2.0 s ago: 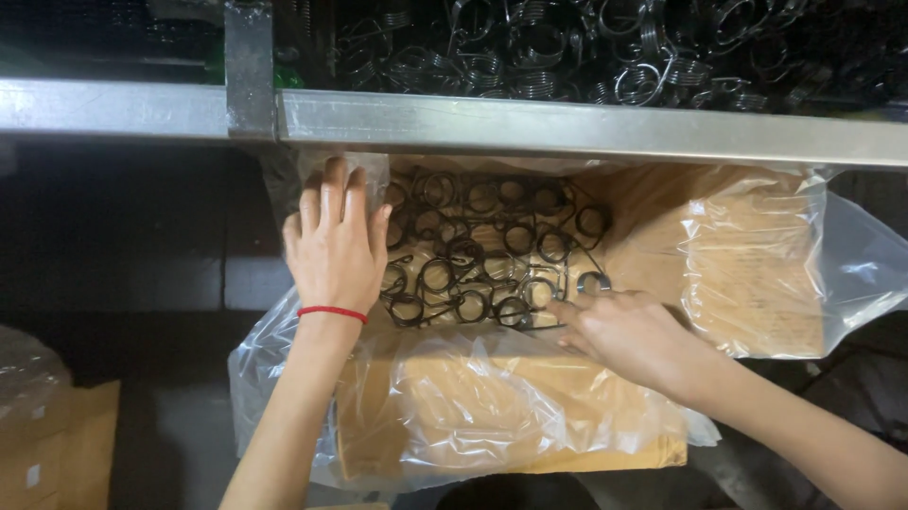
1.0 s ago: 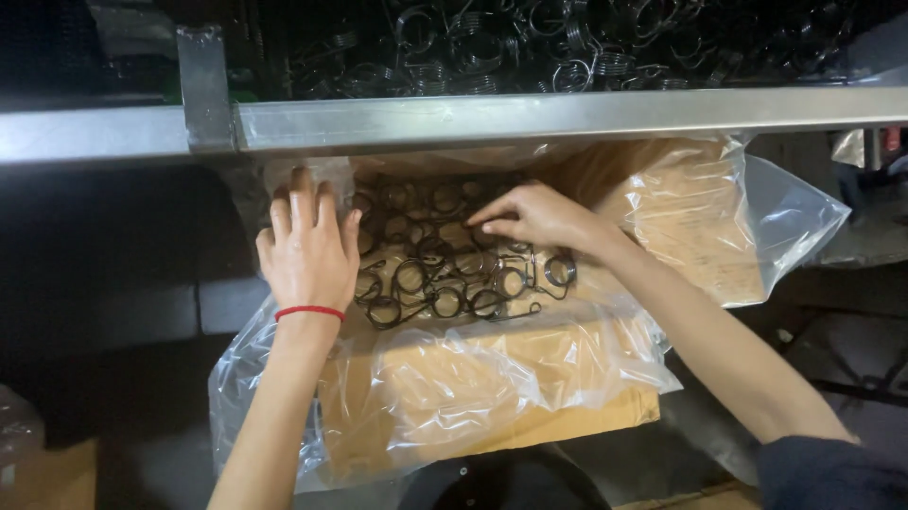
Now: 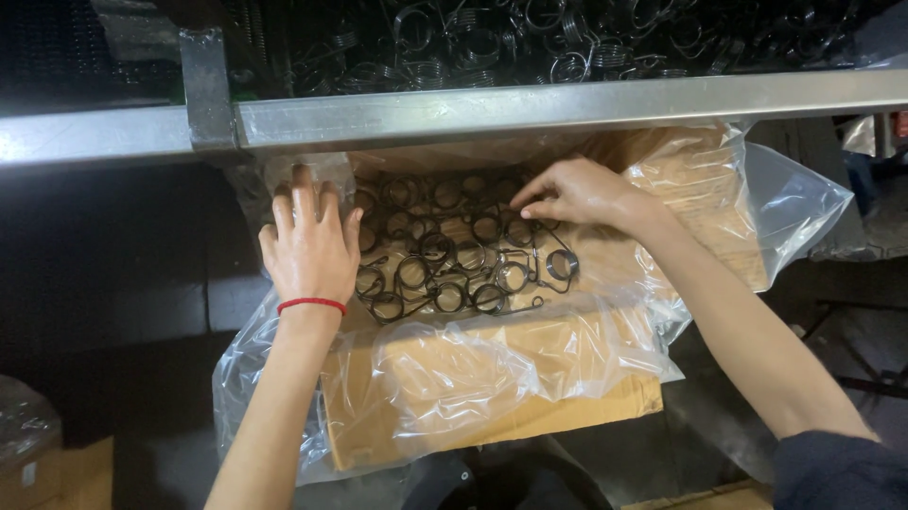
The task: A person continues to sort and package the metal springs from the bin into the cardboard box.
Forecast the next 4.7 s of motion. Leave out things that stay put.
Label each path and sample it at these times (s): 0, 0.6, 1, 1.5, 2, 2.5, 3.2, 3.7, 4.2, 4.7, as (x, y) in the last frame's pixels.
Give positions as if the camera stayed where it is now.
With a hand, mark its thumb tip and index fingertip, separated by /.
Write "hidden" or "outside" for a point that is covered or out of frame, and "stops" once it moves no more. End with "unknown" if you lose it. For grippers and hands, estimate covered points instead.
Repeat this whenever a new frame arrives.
left hand: (355, 212)/(325, 192) (356, 213)/(326, 189) (355, 216)/(327, 192) (352, 215)/(324, 194) (351, 216)/(323, 194) (349, 213)/(324, 193) (323, 199)/(302, 194) (323, 198)/(304, 197) (328, 199)/(305, 196) (333, 213)/(292, 179)
right hand: (526, 233)/(516, 221) (556, 241)/(556, 233) (545, 231)/(562, 221) (525, 231)/(552, 223) (537, 225)/(553, 218) (509, 227)/(515, 210) (482, 228)/(493, 214) (482, 230)/(492, 217) (508, 266)/(507, 250) (505, 324)/(457, 307)

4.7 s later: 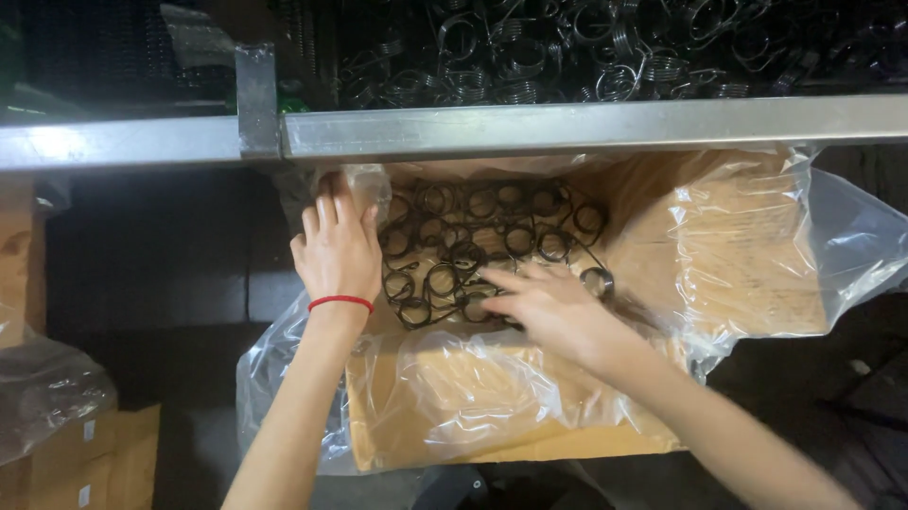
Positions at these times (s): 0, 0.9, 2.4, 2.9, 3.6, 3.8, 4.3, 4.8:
right hand: (537, 335)/(490, 314) (514, 305)/(501, 313) (608, 305)/(563, 305) (614, 312)/(592, 325) (616, 309)/(609, 290) (602, 309)/(587, 269) (581, 298)/(574, 250) (557, 310)/(555, 269)

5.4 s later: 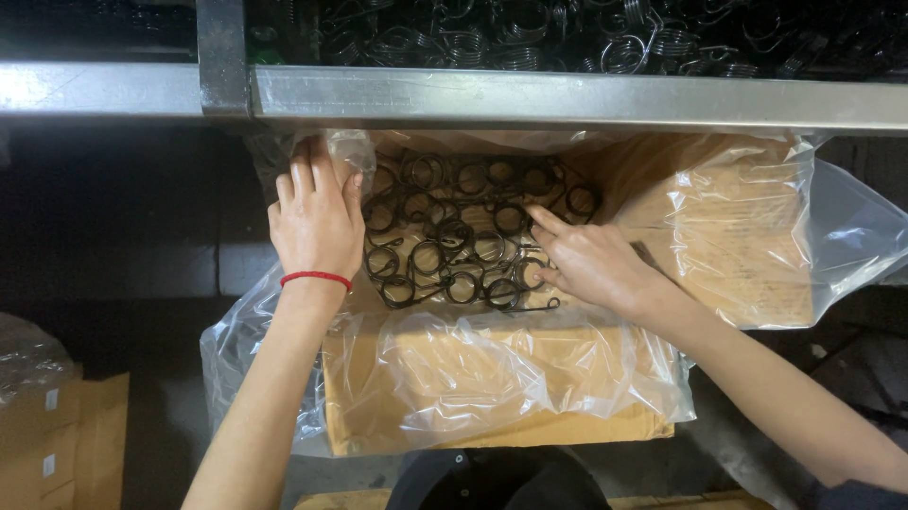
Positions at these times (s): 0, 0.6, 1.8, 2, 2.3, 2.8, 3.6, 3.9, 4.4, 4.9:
black metal torsion spring: hidden hidden hidden hidden hidden outside outside outside outside (457, 215)
left hand: (357, 179)/(316, 140) (357, 178)/(317, 138) (365, 160)/(327, 146) (359, 146)/(336, 172) (346, 151)/(313, 149) (346, 148)/(320, 148) (344, 151)/(328, 161) (351, 146)/(330, 166) (349, 138)/(323, 153) (332, 138)/(310, 141)
right hand: (542, 285)/(540, 235) (515, 280)/(506, 228) (538, 160)/(532, 123) outside outside outside outside outside outside (482, 209)/(465, 200)

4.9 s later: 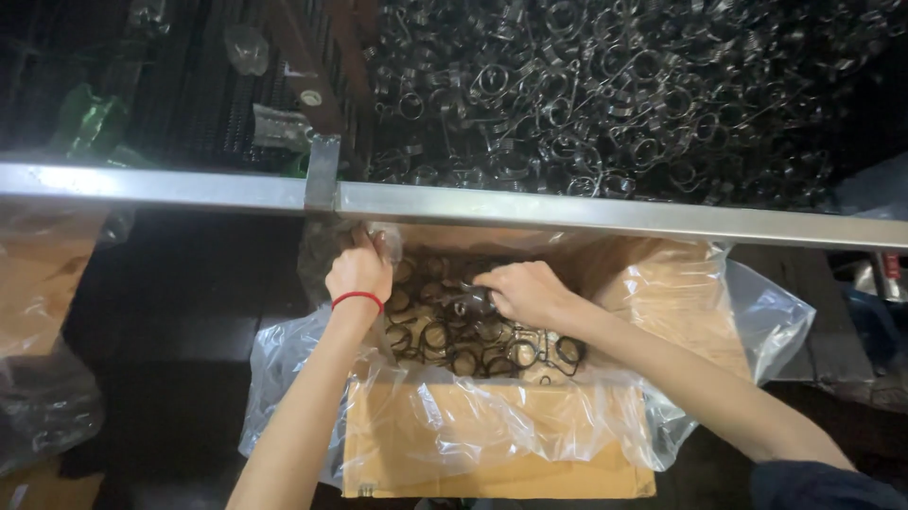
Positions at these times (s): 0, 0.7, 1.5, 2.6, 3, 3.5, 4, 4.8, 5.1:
black metal torsion spring: (475, 299) (503, 274) hidden hidden hidden hidden hidden hidden hidden
bunch of black metal torsion springs: hidden hidden hidden hidden hidden (621, 11) (593, 92) (640, 75) (626, 116)
left hand: (382, 236)/(363, 239) (381, 243)/(359, 245) (379, 244)/(357, 246) (374, 253)/(363, 262) (370, 244)/(355, 253) (372, 242)/(352, 246) (372, 243)/(355, 247) (367, 247)/(352, 260) (371, 248)/(356, 267)
right hand: (496, 294)/(482, 288) (511, 279)/(508, 262) (446, 71)/(464, 81) outside (622, 14)/outside (620, 27)/(612, 5) (582, 120)/(582, 128) (621, 69)/(611, 111) (638, 118)/(632, 113)

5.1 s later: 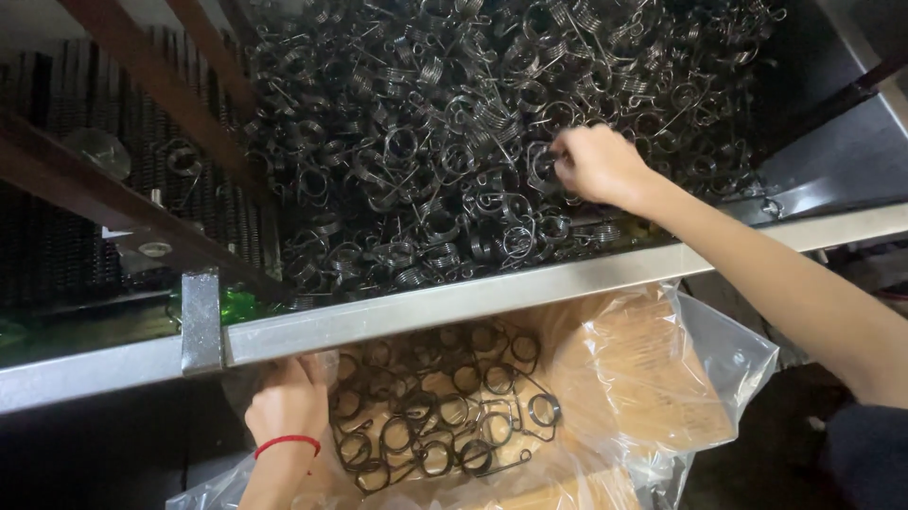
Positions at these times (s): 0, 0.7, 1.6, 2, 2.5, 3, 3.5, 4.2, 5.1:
bunch of black metal torsion springs: (550, 160) (542, 202) (579, 116) (518, 166) (454, 217) (402, 259) (381, 192) (461, 384) (510, 325)
left hand: (308, 356)/(296, 378) (302, 357)/(294, 373) (303, 349)/(288, 363) (366, 363)/(335, 367) (338, 377)/(314, 373) (335, 371)/(308, 351) (337, 371)/(313, 345) (331, 357)/(317, 358) (329, 353)/(318, 353)
right hand: (563, 162)/(556, 155) (582, 177)/(589, 193) (605, 114)/(607, 118) unknown

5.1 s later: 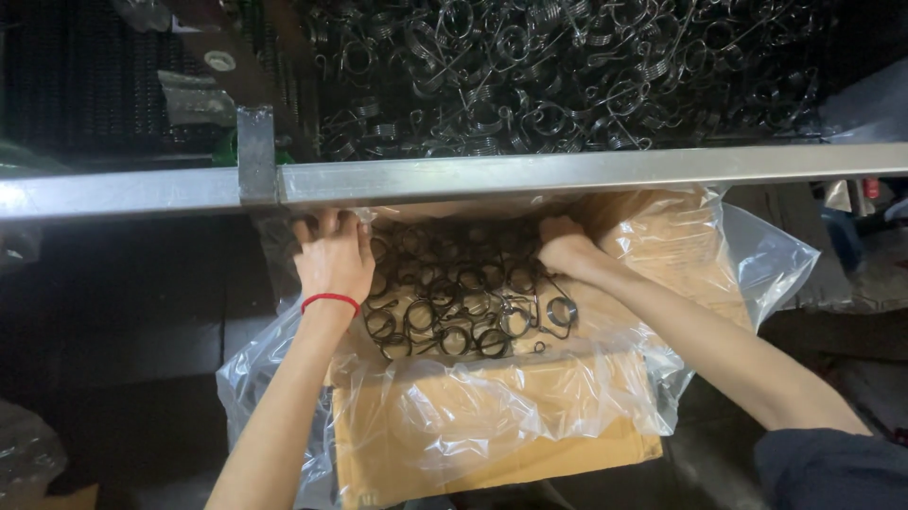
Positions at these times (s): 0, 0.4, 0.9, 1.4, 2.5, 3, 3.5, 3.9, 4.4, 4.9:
black metal torsion springs: hidden hidden hidden hidden (337, 175) (331, 60) (493, 148) (482, 301) (450, 293) (370, 239)
left hand: (361, 234)/(350, 234) (362, 235)/(351, 234) (359, 236)/(352, 235) (359, 241)/(352, 235) (350, 246)/(350, 241) (354, 247)/(353, 238) (358, 252)/(349, 244) (361, 247)/(352, 244) (356, 246)/(345, 243) (345, 224)/(337, 225)
right hand: (540, 257)/(545, 254) (540, 260)/(546, 265) (477, 295)/(479, 296) (456, 279)/(463, 280) (360, 184)/(338, 161) (344, 84)/(337, 75) (486, 165)/(490, 184) (480, 331)/(489, 317) (450, 309)/(458, 303) (364, 247)/(361, 237)

